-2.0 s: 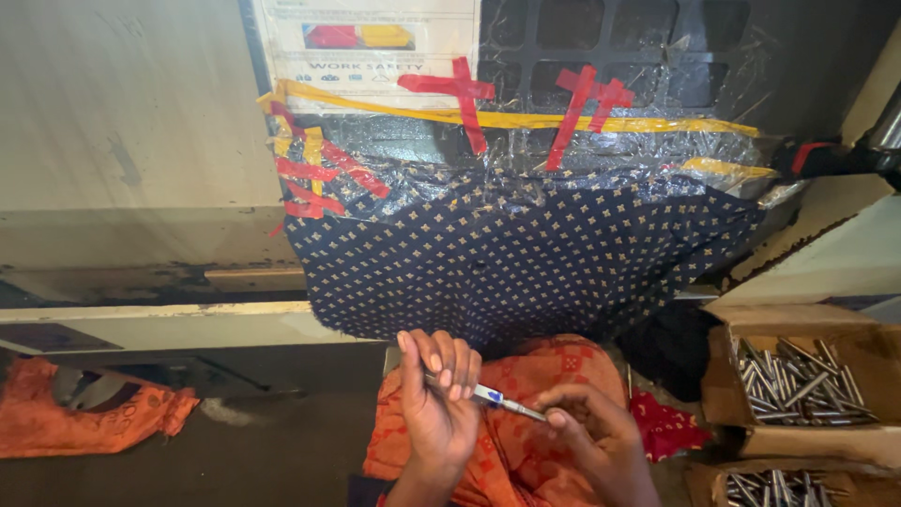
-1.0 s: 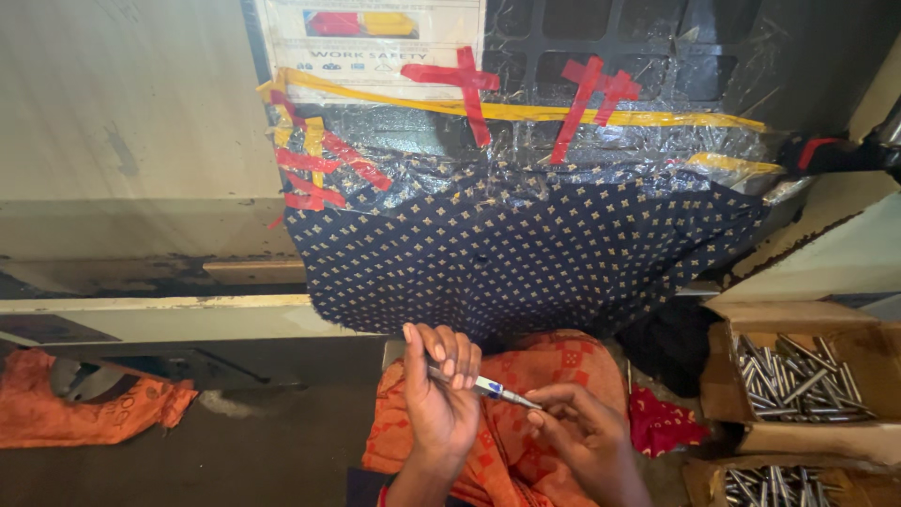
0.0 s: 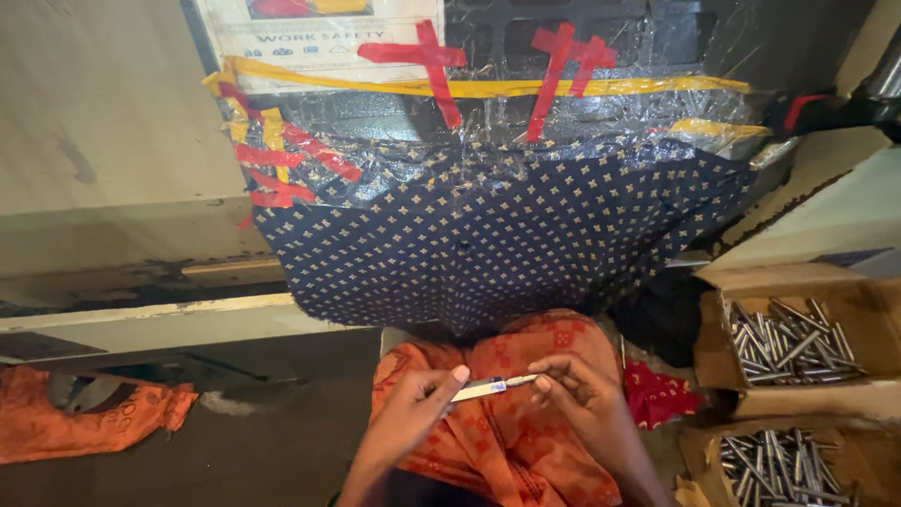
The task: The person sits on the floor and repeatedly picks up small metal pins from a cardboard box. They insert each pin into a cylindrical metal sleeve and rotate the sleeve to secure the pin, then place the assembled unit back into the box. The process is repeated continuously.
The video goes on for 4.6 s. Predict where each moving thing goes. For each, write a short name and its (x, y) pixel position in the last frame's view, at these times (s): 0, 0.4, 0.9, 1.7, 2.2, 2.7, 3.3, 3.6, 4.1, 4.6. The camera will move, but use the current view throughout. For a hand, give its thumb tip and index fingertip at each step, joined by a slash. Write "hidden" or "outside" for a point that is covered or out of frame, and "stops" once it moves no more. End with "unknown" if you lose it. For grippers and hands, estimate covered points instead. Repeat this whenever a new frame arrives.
metal sleeve with blue marking: (473, 390) (479, 390) (475, 388) (475, 383) (481, 388) (477, 379) (491, 372) (495, 367) (495, 364) (489, 360)
threaded steel pin: (524, 380) (530, 387) (530, 379) (529, 377) (539, 386) (535, 372) (542, 367) (548, 362) (548, 360) (549, 354)
left hand: (465, 371)/(466, 401) (473, 371)/(454, 413) (466, 367)/(456, 409) (466, 358)/(455, 402) (473, 362)/(459, 405) (467, 353)/(461, 395) (479, 348)/(470, 386) (485, 345)/(483, 379) (485, 340)/(488, 369) (480, 337)/(491, 365)
right hand: (544, 383)/(536, 370) (544, 380)/(543, 404) (537, 378)/(525, 373) (536, 395)/(534, 365) (557, 379)/(539, 390) (553, 396)/(542, 357) (545, 371)/(536, 360) (551, 356)/(545, 355) (561, 344)/(548, 342) (548, 370)/(541, 354)

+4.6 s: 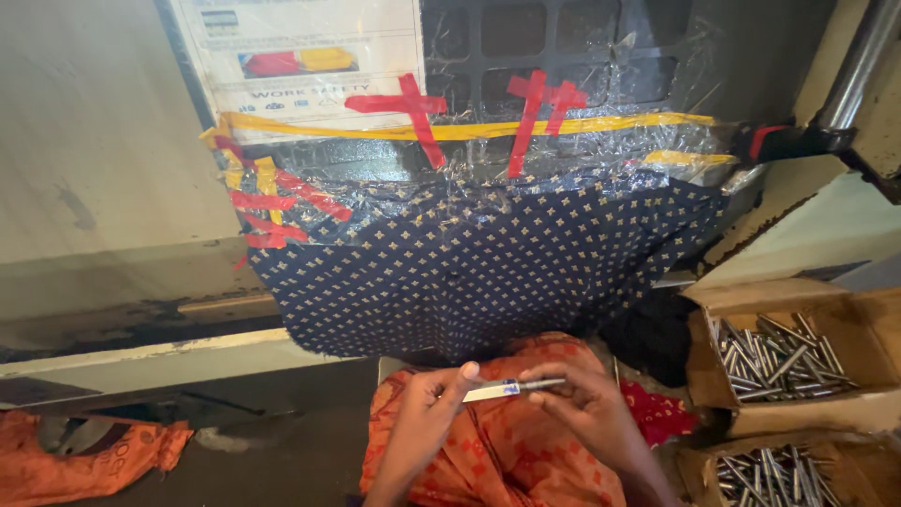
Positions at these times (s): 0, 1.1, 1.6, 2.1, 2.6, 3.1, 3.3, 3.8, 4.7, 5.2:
metal sleeve with blue marking: (483, 392) (485, 394) (488, 402) (478, 402) (476, 409) stops
threaded steel pin: (542, 383) (543, 385) (545, 397) (541, 396) (544, 402) (539, 405) (542, 405) (539, 404) (536, 395) (537, 403)
left hand: (473, 369)/(486, 396) (474, 368)/(491, 394) (476, 375)/(493, 401) (467, 377)/(485, 401) (465, 380)/(486, 405) (463, 382)/(483, 404) stops
right hand: (541, 399)/(535, 382) (547, 397)/(541, 388) (556, 383)/(549, 384) (543, 417)/(536, 391) (540, 409)/(532, 403) (549, 388)/(535, 397) (548, 412)/(537, 391) (553, 389)/(540, 389) (545, 404)/(536, 389) (553, 383)/(539, 392)

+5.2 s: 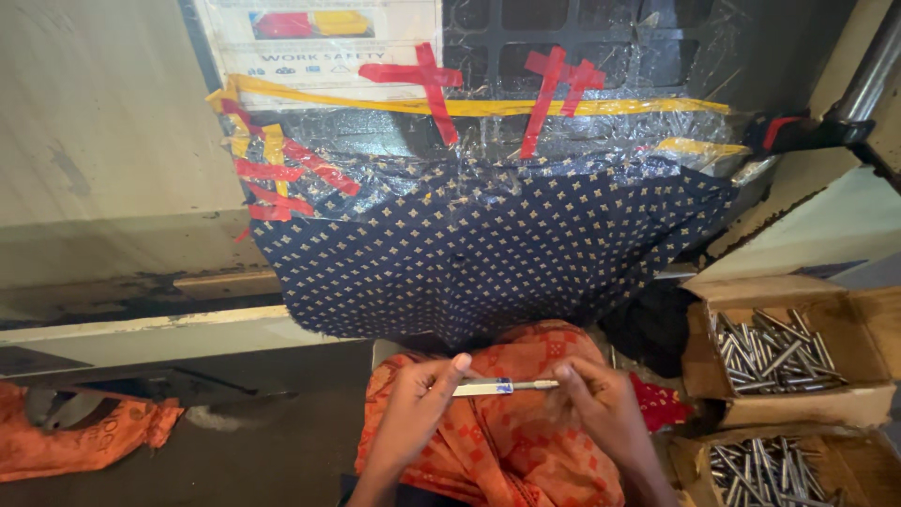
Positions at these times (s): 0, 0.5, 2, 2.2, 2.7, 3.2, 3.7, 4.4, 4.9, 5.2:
right hand: (557, 367)/(541, 375) (545, 392)/(539, 374) (553, 375)/(545, 380) (543, 392)/(544, 368) (549, 384)/(544, 373) (559, 372)/(548, 379) (554, 396)/(546, 377) (553, 402)/(548, 380) (555, 381)/(548, 387) (551, 391)/(544, 381)

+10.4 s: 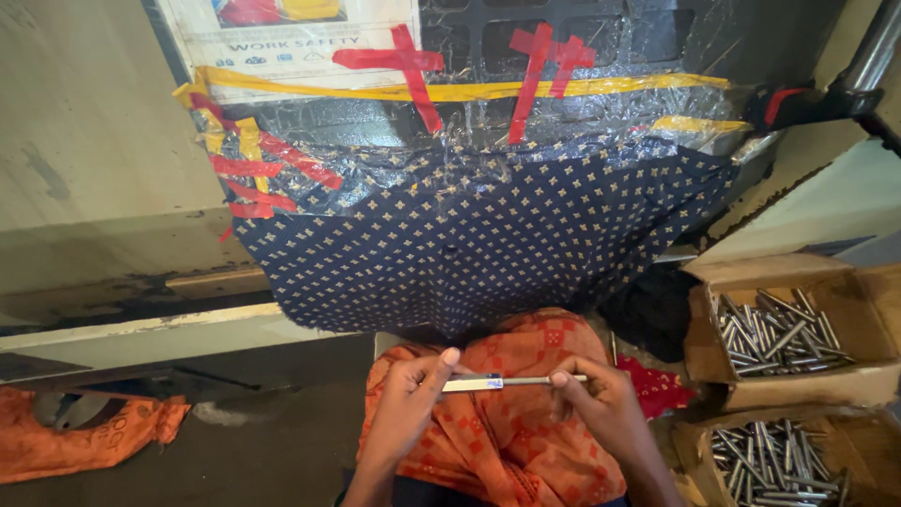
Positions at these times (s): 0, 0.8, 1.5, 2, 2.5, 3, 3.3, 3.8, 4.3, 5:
metal sleeve with blue marking: (467, 383) (460, 379) (458, 355) (458, 340) (421, 322) (374, 339) (379, 350) (434, 370) (469, 378) (467, 394)
threaded steel pin: (543, 379) (540, 377) (793, 435) hidden hidden hidden hidden hidden hidden hidden
threaded steel pin: (612, 348) (612, 348) (612, 348) (612, 348) (612, 348) (612, 348) (612, 348) (610, 350) (608, 352) (541, 375)
left hand: (452, 356)/(473, 380) (445, 351)/(468, 376) (441, 333)/(479, 356) (463, 354)/(468, 365) (438, 324)/(441, 346) (389, 340)/(385, 373) (397, 349)/(388, 384) (413, 347)/(439, 387) (453, 362)/(465, 400) (453, 365)/(462, 413)
right hand: (552, 370)/(548, 376) (558, 369)/(548, 383) (805, 434)/(822, 431) (727, 321)/(738, 325) (715, 324)/(739, 323) (752, 319)/(754, 314) (635, 346)/(639, 334) (612, 342)/(628, 347) (619, 353)/(615, 341) (552, 377)/(548, 362)

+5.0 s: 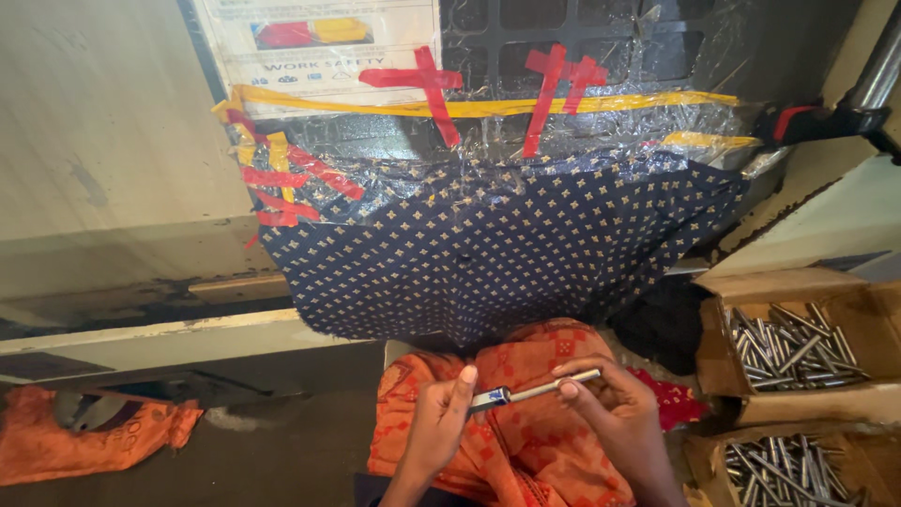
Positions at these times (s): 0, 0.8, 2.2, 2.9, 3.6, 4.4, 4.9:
left hand: (468, 372)/(476, 421) (479, 378)/(480, 426) (484, 383)/(484, 430) (486, 376)/(488, 424) (482, 376)/(486, 422) (471, 361)/(457, 393) (473, 359)/(461, 384)
right hand: (566, 387)/(561, 371) (569, 391)/(562, 374) (564, 398)/(575, 385) (570, 402)/(567, 387) (574, 394)/(573, 375) (574, 385)/(564, 374) (587, 396)/(579, 384)

